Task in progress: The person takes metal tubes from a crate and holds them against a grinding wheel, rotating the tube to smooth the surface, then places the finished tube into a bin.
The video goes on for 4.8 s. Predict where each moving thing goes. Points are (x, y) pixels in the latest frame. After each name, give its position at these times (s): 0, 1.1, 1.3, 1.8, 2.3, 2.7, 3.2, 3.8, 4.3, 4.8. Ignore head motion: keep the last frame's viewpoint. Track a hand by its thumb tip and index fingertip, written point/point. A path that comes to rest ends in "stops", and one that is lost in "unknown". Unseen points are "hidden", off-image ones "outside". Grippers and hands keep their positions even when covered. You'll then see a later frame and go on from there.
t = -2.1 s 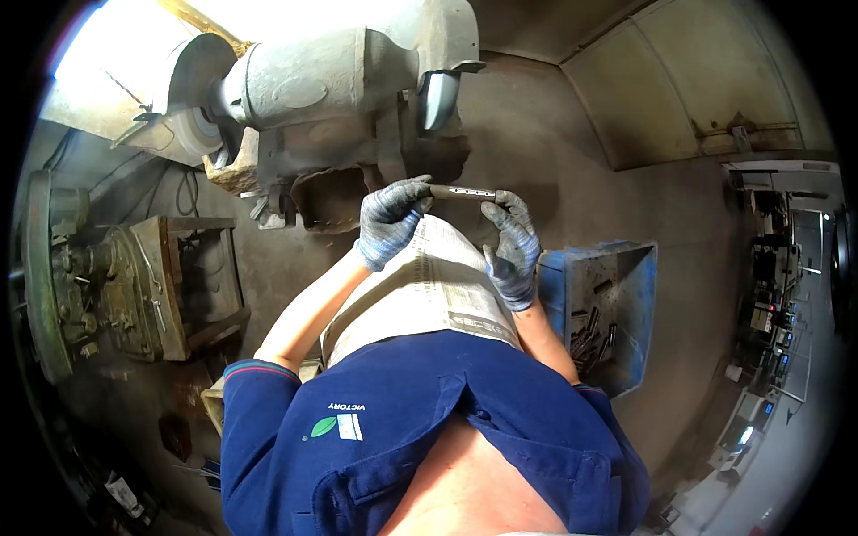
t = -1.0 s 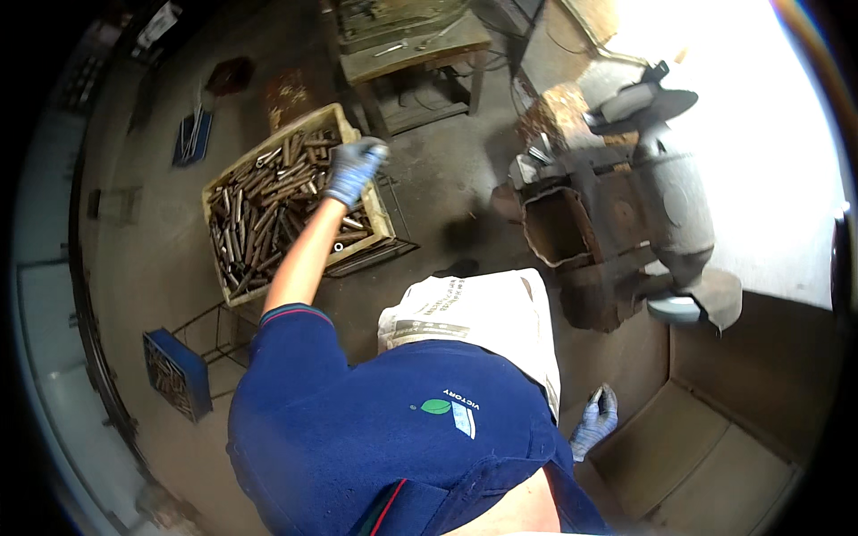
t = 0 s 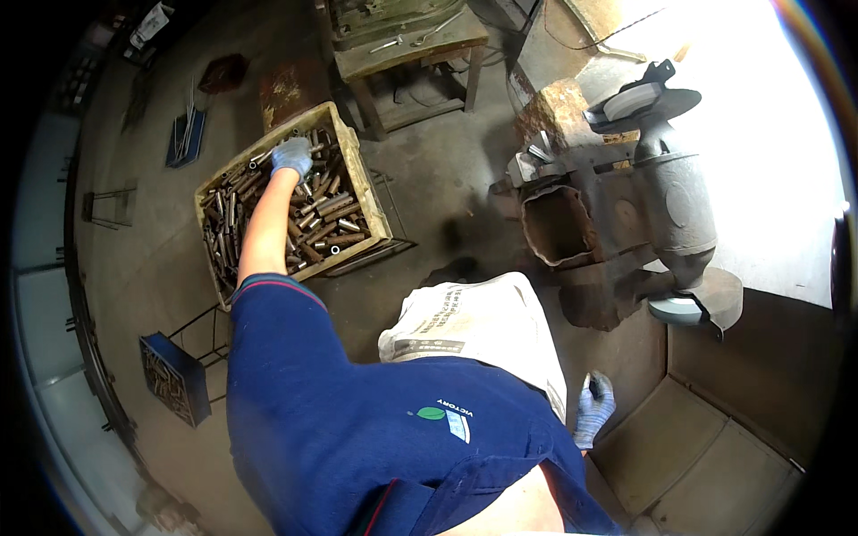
perforated metal tube: (307, 150) (611, 321) (616, 324) (633, 317) (635, 319) (636, 314) (632, 297) (633, 290) (639, 317) (644, 328)
left hand: (303, 151)/(302, 150) (603, 311)/(601, 309) (615, 308)/(614, 308) (626, 297)/(628, 295) (630, 300)/(629, 301) (631, 296)/(631, 298) (627, 282)/(627, 284) (629, 273)/(628, 276) (628, 292)/(629, 291) (639, 305)/(642, 305)
right hand: (587, 379)/(593, 374) (600, 339)/(611, 335) (605, 348)/(614, 339) (622, 341)/(628, 333) (627, 342)/(632, 334) (630, 337)/(633, 330) (631, 326)/(629, 317) (635, 320)/(631, 309) (626, 348)/(639, 338) (625, 360)/(640, 351)

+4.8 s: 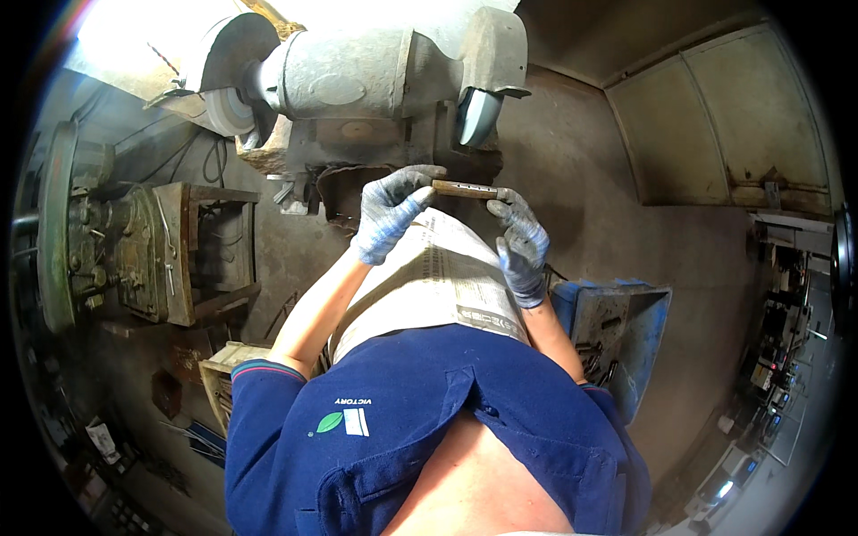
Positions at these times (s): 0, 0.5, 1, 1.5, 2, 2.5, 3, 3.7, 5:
perforated metal tube: (465, 189) (462, 186) (465, 173) (475, 156) (450, 150) (460, 150) (460, 173) (507, 221) hidden
left hand: (432, 190)/(439, 179) (430, 175)/(432, 180) (441, 172)/(444, 170) (457, 152)/(460, 153) (430, 146)/(432, 147) (437, 146)/(440, 148) (429, 175)/(432, 170) (472, 221)/(477, 213) (261, 308)/(260, 298)
right hand: (489, 234)/(494, 203) (488, 211)/(485, 197) (490, 196)/(486, 184) (509, 171)/(499, 165) (487, 162)/(474, 162) (492, 158)/(478, 163) (491, 199)/(481, 187) (522, 258)/(528, 238) (522, 253)/(513, 247)

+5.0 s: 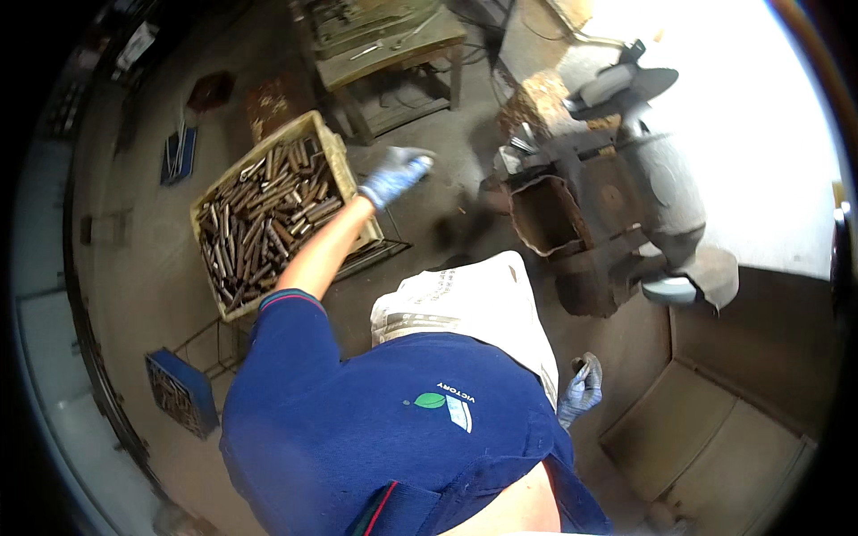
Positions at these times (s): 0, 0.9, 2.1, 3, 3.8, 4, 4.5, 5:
perforated metal tube: hidden hidden (577, 281) (599, 303) (611, 290) (615, 287) (619, 293) (614, 270)
left hand: (430, 161)/(434, 156) (305, 167)/(307, 165) (594, 271)/(602, 270) (590, 277)/(590, 275) (605, 271)/(607, 269) (608, 267)/(610, 266) (615, 279)/(616, 281) (605, 255)/(607, 256)
right hand: (584, 359)/(583, 350) (574, 322)/(572, 316) (551, 322)/(572, 309) (603, 338)/(602, 325) (615, 322)/(613, 309) (612, 315)/(614, 306) (616, 317)/(620, 312) (616, 297)/(615, 290)

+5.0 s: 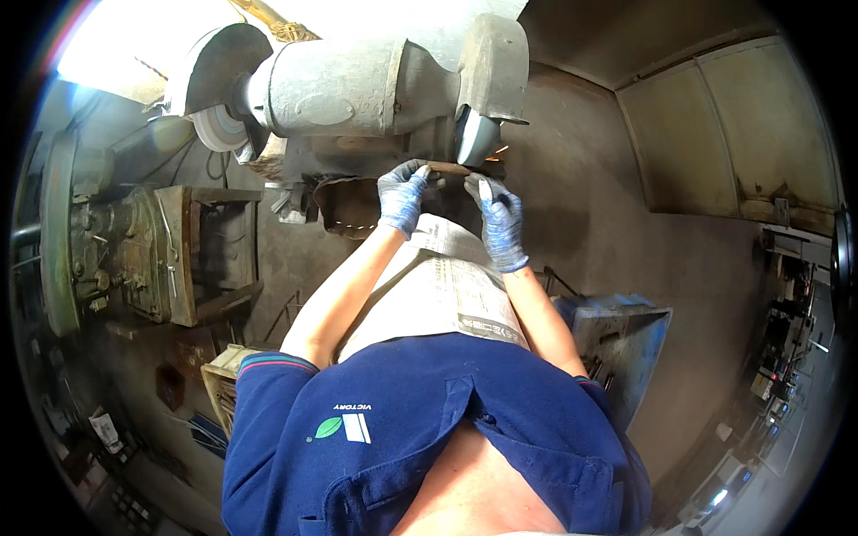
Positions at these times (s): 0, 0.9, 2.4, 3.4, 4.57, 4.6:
perforated metal tube: (448, 167) (451, 165) (463, 193) (441, 164) (457, 201) (459, 203)
left hand: (426, 168)/(430, 165) (429, 162)/(433, 162) (435, 192)/(438, 185) (422, 162)/(426, 163) (423, 201)/(426, 192) (425, 204)/(428, 195)
right hand: (480, 184)/(473, 178) (487, 178)/(473, 179) (498, 236)/(490, 207) (475, 186)/(467, 177) (474, 239)/(477, 216) (474, 245)/(478, 222)

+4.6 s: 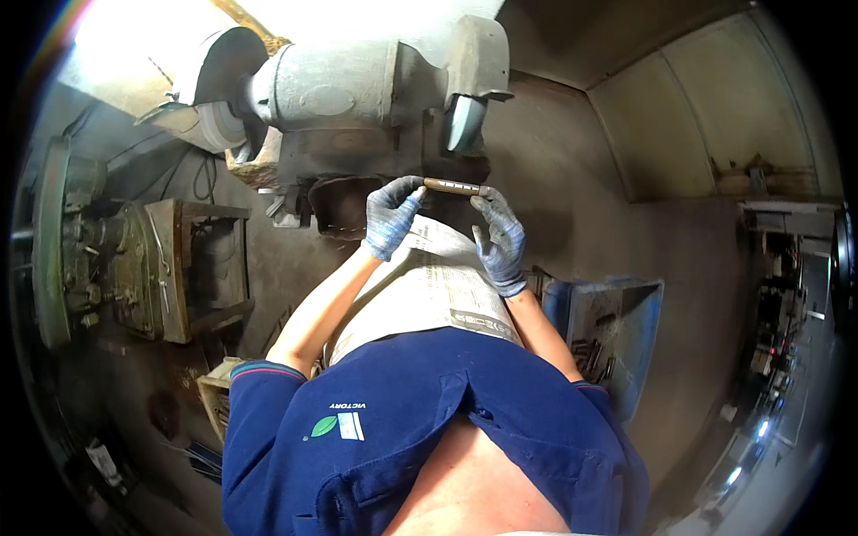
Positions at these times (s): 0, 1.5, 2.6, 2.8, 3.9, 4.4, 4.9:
perforated metal tube: hidden hidden (234, 353) (307, 295) (441, 215) (454, 185) (468, 162)
left hand: (420, 191)/(423, 183) (227, 387)/(228, 383) (235, 354)/(234, 347) (297, 300)/(311, 289) (413, 221)/(416, 213) (429, 187)/(432, 184) (449, 162)/(452, 162)
right hand: (471, 222)/(474, 200) (528, 242)/(526, 232) (457, 278)/(446, 266) (404, 306)/(392, 292) (486, 230)/(469, 222) (485, 208)/(475, 199) (493, 177)/(489, 172)

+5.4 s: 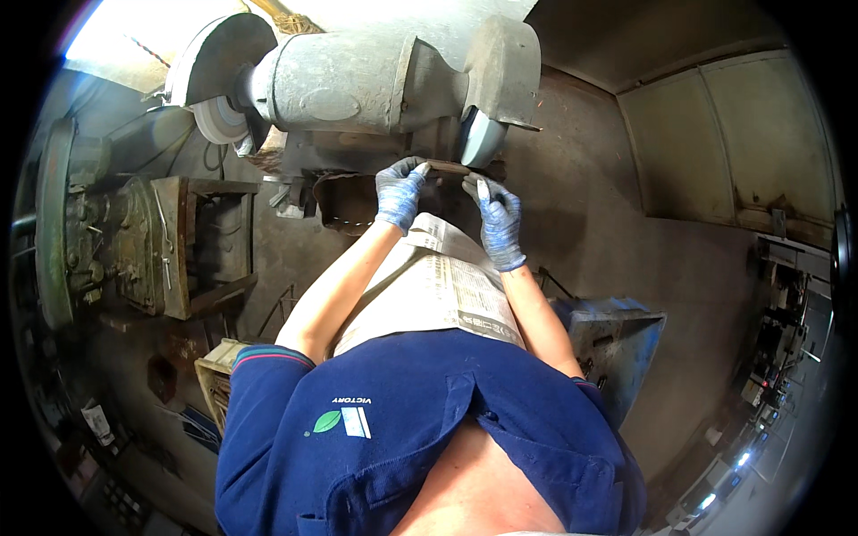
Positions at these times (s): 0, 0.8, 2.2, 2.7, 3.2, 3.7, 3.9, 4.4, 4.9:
perforated metal tube: (448, 166) (450, 164) (483, 172) (444, 164) (459, 202) (475, 195) (470, 183) (459, 168) (478, 171)
left hand: (429, 166)/(432, 164) (431, 160)/(434, 163) (460, 167)/(464, 167) (423, 164)/(427, 164) (424, 186)/(430, 192) (446, 194)/(448, 186) (444, 183)/(446, 179) (442, 166)/(445, 164) (452, 167)/(454, 166)
right hand: (482, 186)/(473, 178) (488, 178)/(473, 176) (507, 193)/(500, 184) (480, 186)/(467, 177) (480, 247)/(483, 218) (501, 228)/(494, 210) (498, 213)/(493, 198) (488, 193)/(483, 183) (503, 191)/(495, 184)

